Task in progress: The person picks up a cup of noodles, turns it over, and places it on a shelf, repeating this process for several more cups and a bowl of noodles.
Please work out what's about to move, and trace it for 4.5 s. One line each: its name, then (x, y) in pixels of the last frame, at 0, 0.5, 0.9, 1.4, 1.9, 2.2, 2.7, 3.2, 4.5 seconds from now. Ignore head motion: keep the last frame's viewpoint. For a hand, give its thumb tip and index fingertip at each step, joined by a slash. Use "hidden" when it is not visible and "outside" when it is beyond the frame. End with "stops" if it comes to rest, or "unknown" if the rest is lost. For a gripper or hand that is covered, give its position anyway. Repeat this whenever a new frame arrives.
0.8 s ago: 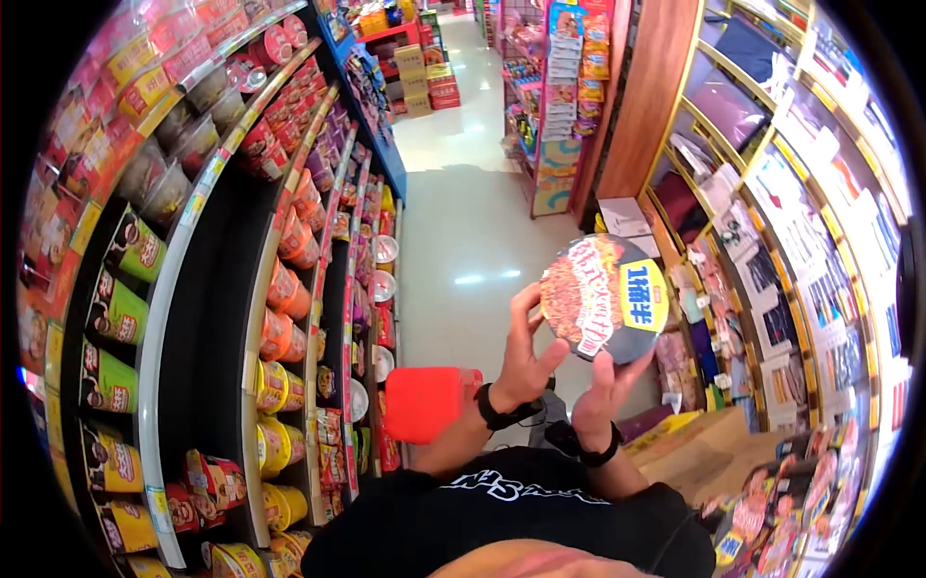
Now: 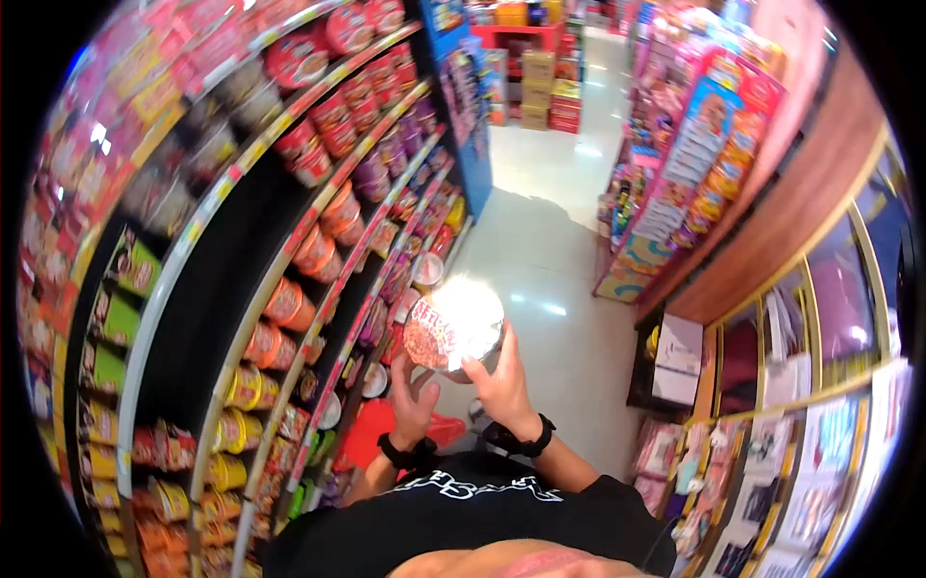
black instant noodle cup with yellow label: (454, 328) (340, 264) (276, 232) (266, 199) (269, 200) (269, 202) (266, 201) (270, 194) hidden
left hand: (436, 383)/(407, 344) (352, 307)/(318, 295) (289, 254)/(259, 256) (267, 205)/(248, 212) (273, 196)/(255, 204) (277, 200)/(257, 208) (275, 205)/(254, 211) (294, 207)/(274, 215) (451, 566)/outside
right hand: (466, 353)/(495, 311) (352, 275)/(359, 242) (290, 239)/(294, 213) (267, 193)/(274, 182) (271, 186)/(273, 185) (269, 186)/(268, 185) (264, 185)/(264, 185) (284, 192)/(287, 185) outside

